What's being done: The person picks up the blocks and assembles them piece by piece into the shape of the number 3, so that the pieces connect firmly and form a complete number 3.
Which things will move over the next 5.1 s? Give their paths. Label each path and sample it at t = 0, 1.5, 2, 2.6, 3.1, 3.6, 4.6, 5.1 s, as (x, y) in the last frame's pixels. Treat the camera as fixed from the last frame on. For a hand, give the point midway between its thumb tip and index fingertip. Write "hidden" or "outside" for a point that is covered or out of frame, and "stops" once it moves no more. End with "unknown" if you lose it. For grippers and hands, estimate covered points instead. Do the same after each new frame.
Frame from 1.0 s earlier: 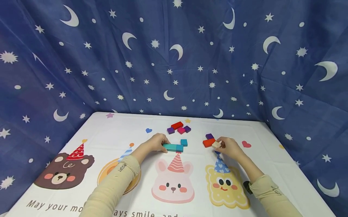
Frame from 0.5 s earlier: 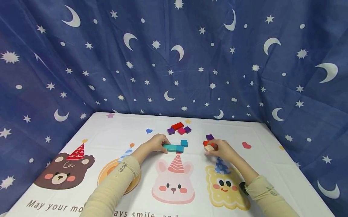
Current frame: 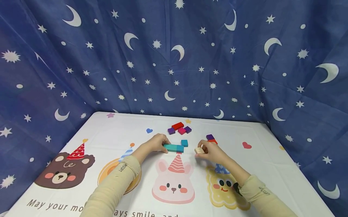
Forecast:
cream wooden cube: (199, 151) (188, 155) (186, 156) stops
right hand: (197, 154) (186, 155) (184, 157) stops

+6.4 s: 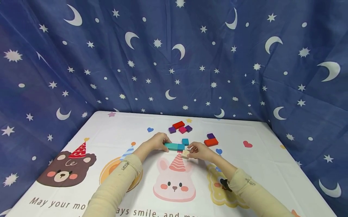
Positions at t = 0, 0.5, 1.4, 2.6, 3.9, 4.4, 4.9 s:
right hand: (187, 152) (189, 150) (192, 144) (202, 132) (208, 135) stops

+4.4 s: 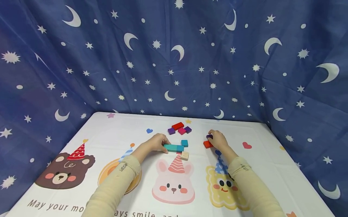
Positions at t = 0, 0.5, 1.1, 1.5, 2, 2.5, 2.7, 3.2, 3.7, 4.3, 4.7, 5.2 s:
purple cube: (209, 137) (209, 136) (209, 136) (208, 136) (209, 135) (209, 135) (210, 135) (208, 135) (205, 136) (200, 139) (199, 139) (196, 147)
right hand: (208, 136) (208, 136) (208, 136) (209, 136) (209, 134) (209, 133) (209, 133) (206, 135) (202, 136) (198, 137) (197, 140) (194, 147)

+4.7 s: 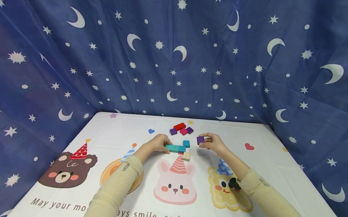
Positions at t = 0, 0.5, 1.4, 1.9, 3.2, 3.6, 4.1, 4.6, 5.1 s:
purple cube: (201, 140) (198, 148) (192, 160) (188, 165) (185, 164) stops
right hand: (199, 140) (196, 148) (190, 161) (186, 167) stops

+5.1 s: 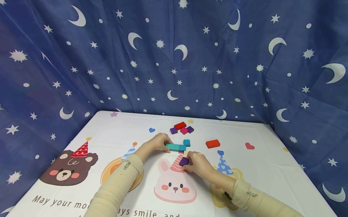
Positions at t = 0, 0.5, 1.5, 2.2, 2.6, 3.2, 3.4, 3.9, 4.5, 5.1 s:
left hand: (171, 148) (171, 148) (177, 137) (181, 130) (184, 129) (186, 130) (185, 130) (184, 133) (185, 135) (183, 137)
right hand: (184, 164) (190, 162) (208, 150) (214, 144) stops

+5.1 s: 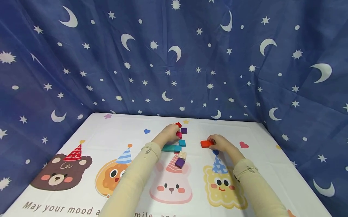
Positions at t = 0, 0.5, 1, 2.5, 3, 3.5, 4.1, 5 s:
orange-red rectangular block: (207, 143) (206, 143) (205, 142) (188, 149) (181, 152) (173, 157) (167, 162) (166, 165)
pink cube: (179, 135) (177, 135) (174, 137) (160, 153) (157, 154) (153, 159) (147, 162) (148, 164)
left hand: (179, 137) (176, 137) (174, 139) (161, 154) (160, 155) (154, 160) (149, 164) (150, 166)
right hand: (207, 145) (207, 145) (205, 144) (189, 150) (182, 153) (173, 159) (168, 163) (169, 168)

